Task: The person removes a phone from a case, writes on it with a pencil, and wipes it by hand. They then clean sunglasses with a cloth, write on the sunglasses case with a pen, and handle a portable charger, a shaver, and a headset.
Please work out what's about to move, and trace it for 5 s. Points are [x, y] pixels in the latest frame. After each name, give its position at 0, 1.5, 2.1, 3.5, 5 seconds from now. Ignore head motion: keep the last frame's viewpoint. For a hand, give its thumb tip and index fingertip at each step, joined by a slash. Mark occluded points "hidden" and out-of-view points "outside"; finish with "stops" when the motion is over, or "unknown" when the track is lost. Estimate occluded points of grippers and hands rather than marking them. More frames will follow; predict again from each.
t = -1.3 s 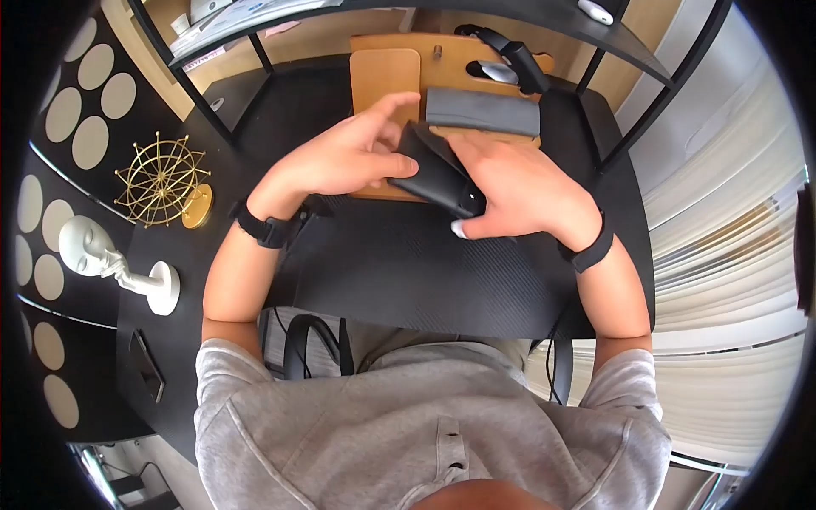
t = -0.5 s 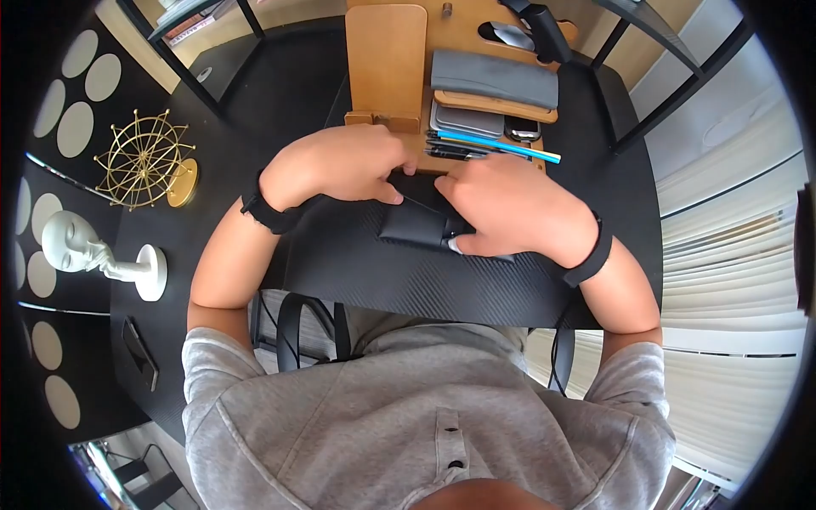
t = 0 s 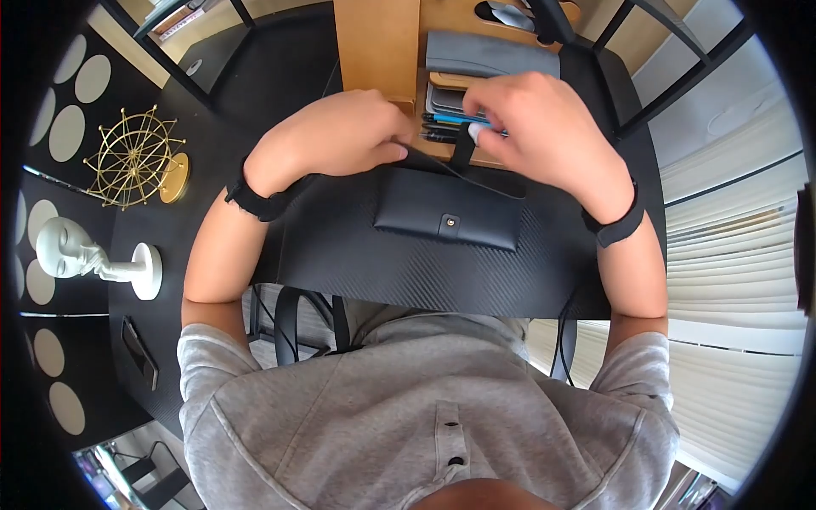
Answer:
black leather snap pouch: [449, 207] [445, 178] [453, 197] [461, 226] [461, 226]
black iPhone: hidden [426, 174] [441, 166] [453, 144] [430, 44]
left hand: [399, 153]/[393, 145] [427, 106]/[396, 116] [416, 128]/[387, 134] [444, 160]/[433, 162] [348, 63]/outside
right hand: [485, 128]/[484, 116] [495, 169]/[488, 162] [504, 153]/[495, 146] [504, 129]/[505, 106] [496, 104]/outside

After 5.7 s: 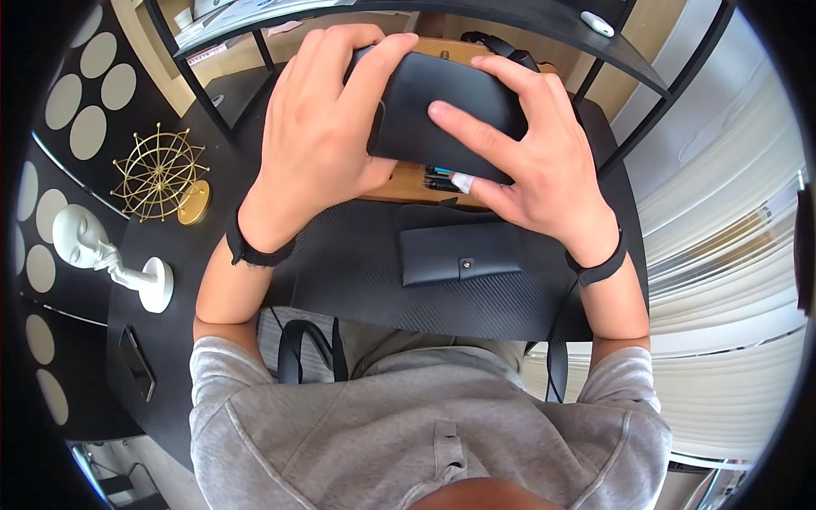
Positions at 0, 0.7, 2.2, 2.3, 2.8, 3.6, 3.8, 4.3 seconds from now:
black iPhone: [440, 112] [444, 120] [440, 110] [437, 104] [445, 99] [423, 213] [443, 235] [433, 235]
blue pencil: [442, 171] [442, 171] [442, 171] [442, 171] [442, 171] [442, 171] [492, 179] [481, 176]
left hand: [378, 125]/[414, 41] [387, 128]/[422, 48] [377, 118]/[413, 38] [379, 115]/[407, 33] [390, 99]/[403, 10] [385, 217]/[422, 158] [403, 244]/[437, 181] [387, 245]/[419, 185]
right hand: [488, 175]/[433, 114] [483, 176]/[459, 120] [481, 162]/[460, 95] [485, 156]/[475, 78] [497, 149]/[505, 85] [514, 153]/[513, 121] [527, 173]/[521, 159] [520, 176]/[509, 168]

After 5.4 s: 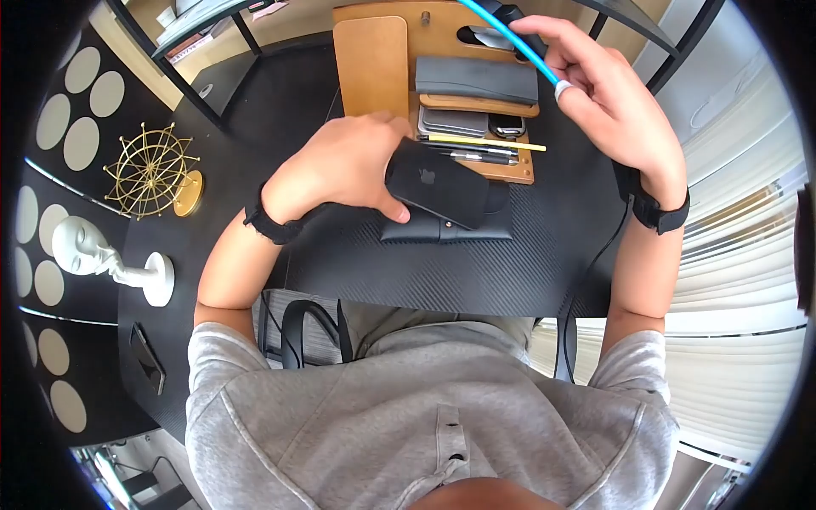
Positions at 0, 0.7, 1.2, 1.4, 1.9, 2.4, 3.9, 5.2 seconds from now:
black iPhone: [430, 181] [425, 196] [422, 195] [422, 195] [421, 194] [418, 197] [401, 210] [406, 211]
blue pencil: [513, 37] [508, 135] [522, 175] [528, 178] [525, 174] [527, 154] [441, 216] [448, 220]
left hand: [393, 207]/[401, 138] [398, 232]/[392, 157] [377, 215]/[391, 153] [373, 215]/[389, 152] [370, 215]/[390, 153] [361, 216]/[393, 153] [357, 208]/[399, 161] [361, 210]/[399, 159]
right hand: [571, 92]/[516, 30] [535, 119]/[492, 148] [537, 175]/[538, 184] [540, 176]/[543, 189] [537, 175]/[536, 184] [548, 158]/[550, 159] [483, 246]/[482, 228] [505, 238]/[498, 230]

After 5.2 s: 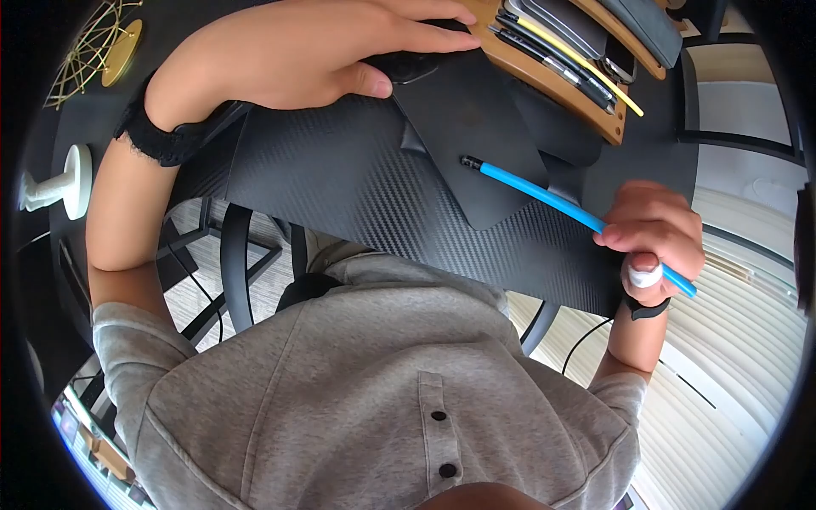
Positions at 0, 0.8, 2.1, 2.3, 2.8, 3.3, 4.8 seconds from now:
blue pencil: [584, 217] [575, 222] [615, 214] [617, 216] [601, 205] [602, 215] [617, 197]
right hand: [637, 283]/[606, 235] [618, 294]/[596, 241] [682, 262]/[637, 229] [687, 267]/[641, 236] [666, 262]/[624, 226] [668, 272]/[626, 237] [679, 227]/[634, 210]

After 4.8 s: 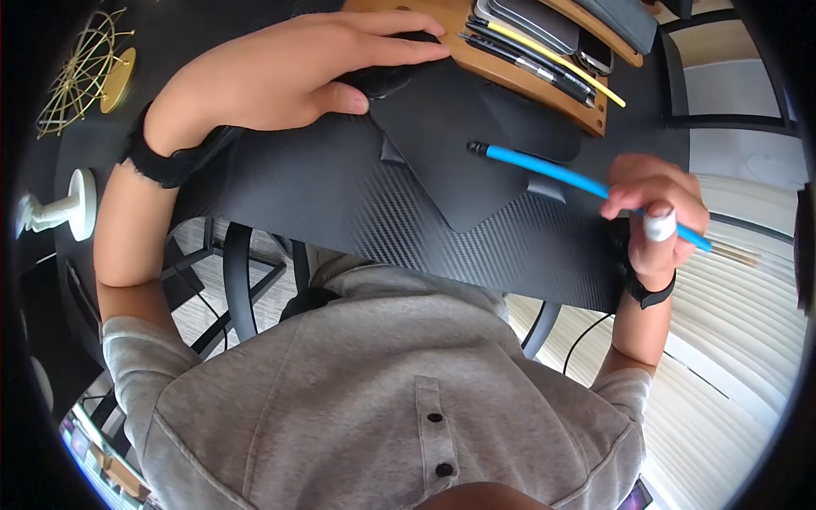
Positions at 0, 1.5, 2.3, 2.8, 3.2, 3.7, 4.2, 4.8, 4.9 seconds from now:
black iPhone: [444, 133] [442, 134] [446, 137] [424, 98] [438, 137] [438, 114] [440, 116] [441, 116] [430, 118]
blue pencil: [593, 187] [620, 144] [554, 78] [563, 110] stops
left hand: [354, 105]/[444, 47] [370, 112]/[443, 60] [360, 103]/[441, 52] [363, 111]/[445, 54] [357, 116]/[438, 61] [348, 102]/[426, 52] [349, 99]/[425, 48] [351, 105]/[423, 50] [351, 107]/[422, 52]
right hand: [660, 210]/[616, 199] [626, 172]/[629, 157] [618, 147]/[592, 113] [450, 281]/[399, 163] [479, 282]/[484, 131] [487, 302]/[477, 164] [513, 311]/[496, 179] [510, 300]/[493, 156] [476, 271]/[455, 117]

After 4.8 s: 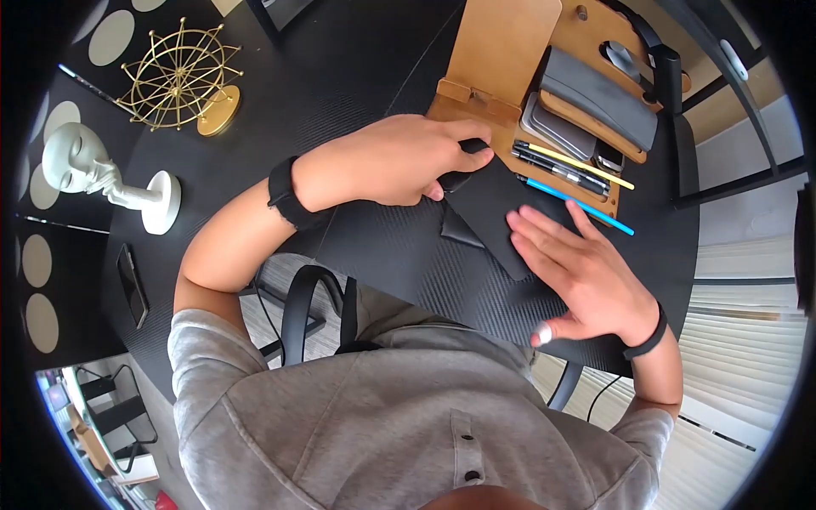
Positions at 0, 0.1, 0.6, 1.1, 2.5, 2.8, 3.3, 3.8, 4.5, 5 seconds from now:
blue pencil: [578, 204] [578, 204] [578, 204] [578, 204] [571, 201] [575, 204] [578, 179] [586, 167] [615, 207] [582, 239]
left hand: [429, 192]/[482, 157] [428, 193]/[482, 158] [427, 192]/[482, 159] [427, 193]/[479, 158] [421, 190]/[487, 158] [426, 194]/[488, 158] [430, 194]/[493, 158] [426, 202]/[494, 158] [421, 187]/[490, 152] [429, 158]/[489, 127]
right hand: [531, 344]/[525, 238] [507, 320]/[501, 210] [553, 373]/[549, 279] [517, 313]/[534, 261] [595, 224]/[603, 215] [600, 223]/[605, 215] [600, 198]/[607, 194] [602, 186]/[608, 180] [602, 213]/[608, 191] [688, 321]/[580, 250]

